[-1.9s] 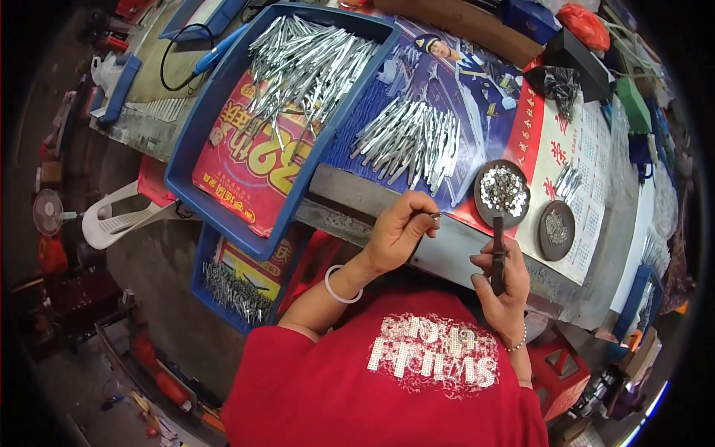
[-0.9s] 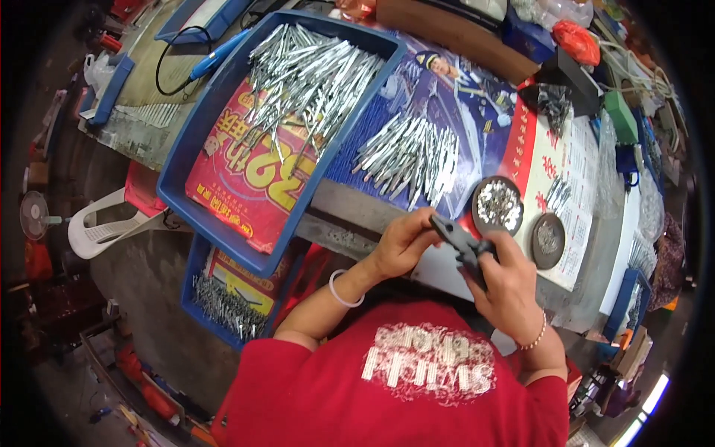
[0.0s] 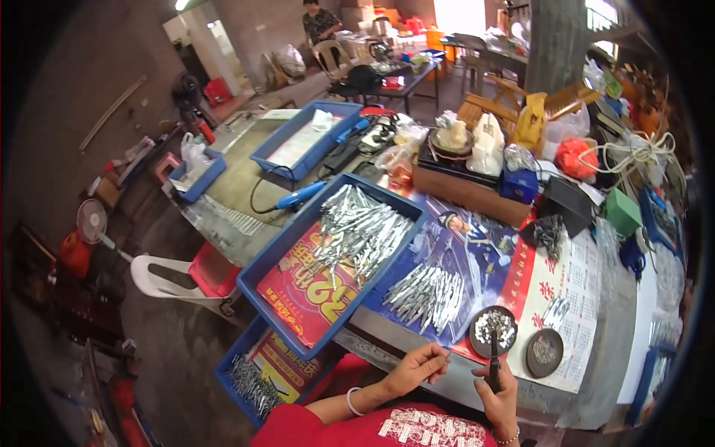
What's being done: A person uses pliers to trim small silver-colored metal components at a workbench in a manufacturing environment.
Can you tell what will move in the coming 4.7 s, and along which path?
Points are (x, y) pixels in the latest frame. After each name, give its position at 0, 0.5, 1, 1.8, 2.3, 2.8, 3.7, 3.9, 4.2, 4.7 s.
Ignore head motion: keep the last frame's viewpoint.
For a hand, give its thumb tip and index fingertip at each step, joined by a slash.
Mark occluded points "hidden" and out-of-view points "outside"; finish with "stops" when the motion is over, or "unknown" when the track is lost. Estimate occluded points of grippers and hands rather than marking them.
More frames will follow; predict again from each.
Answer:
black-handled pliers: (494, 369) (494, 369) (482, 365) (472, 365) (472, 381) (476, 382) (481, 353) (485, 354) (489, 362) (485, 385)
thin silver metal component: (445, 359) (457, 366) (457, 372) (451, 374) (454, 386) (442, 392) (464, 351) (465, 354) (467, 366) (456, 396)
left hand: (441, 359)/(445, 360) (455, 366)/(458, 369) (453, 367)/(455, 371) (447, 369)/(449, 373) (449, 387)/(453, 390) (438, 392)/(443, 396) (458, 351)/(463, 357) (460, 354)/(464, 358) (462, 364)/(465, 370) (450, 397)/(455, 400)
right hand: (478, 385)/(478, 375) (480, 380)/(481, 372) (471, 377)/(472, 369) (459, 381)/(456, 374) (457, 393)/(455, 388) (460, 396)/(454, 387) (470, 363)/(464, 357) (472, 364)/(467, 356) (475, 375)/(470, 366) (465, 401)/(464, 394)

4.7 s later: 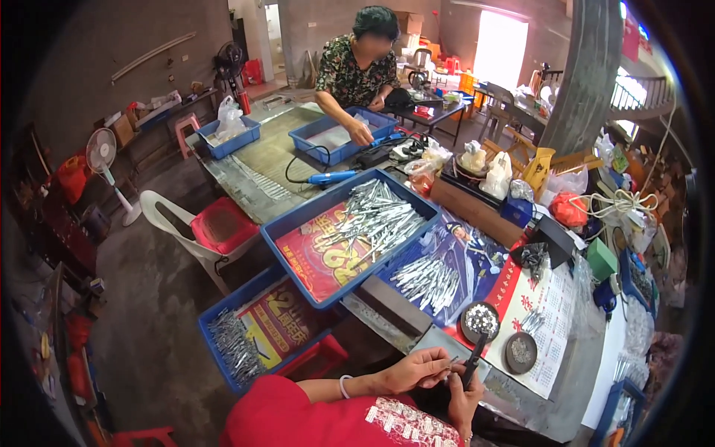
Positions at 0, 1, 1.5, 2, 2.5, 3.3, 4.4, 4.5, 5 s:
black-handled pliers: (473, 362) (477, 347) (472, 342) (474, 337) (472, 335) (468, 339) stops
thin silver metal component: (450, 362) (449, 319) (449, 322) (449, 322) (448, 323) (444, 325) (439, 319) (440, 314) (442, 324)
left hand: (446, 362)/(448, 367) (449, 314)/(448, 322) (447, 319)/(446, 326) (446, 319)/(446, 326) (446, 321)/(443, 328) (442, 323)/(438, 330) stops
right hand: (453, 376)/(453, 370) (460, 378)/(468, 363) (457, 382)/(470, 367) (462, 377)/(469, 358) (458, 383)/(459, 370) (453, 383)/(459, 373) (448, 381)/(462, 366) stops

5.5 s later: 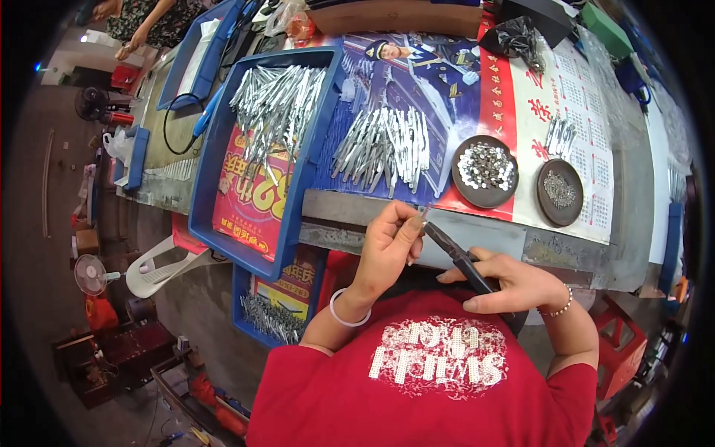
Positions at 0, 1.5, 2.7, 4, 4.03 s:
black-handled pliers: (459, 257) (593, 225) stops
thin silver metal component: (422, 218) (484, 207) (477, 228) stops
left hand: (418, 219)/(419, 225) (479, 226)/(486, 202) (469, 246)/(471, 238) stops
right hand: (472, 308)/(461, 281) (488, 206)/(485, 205) (480, 231)/(483, 236) (475, 239)/(482, 235) (476, 239)/(483, 236)

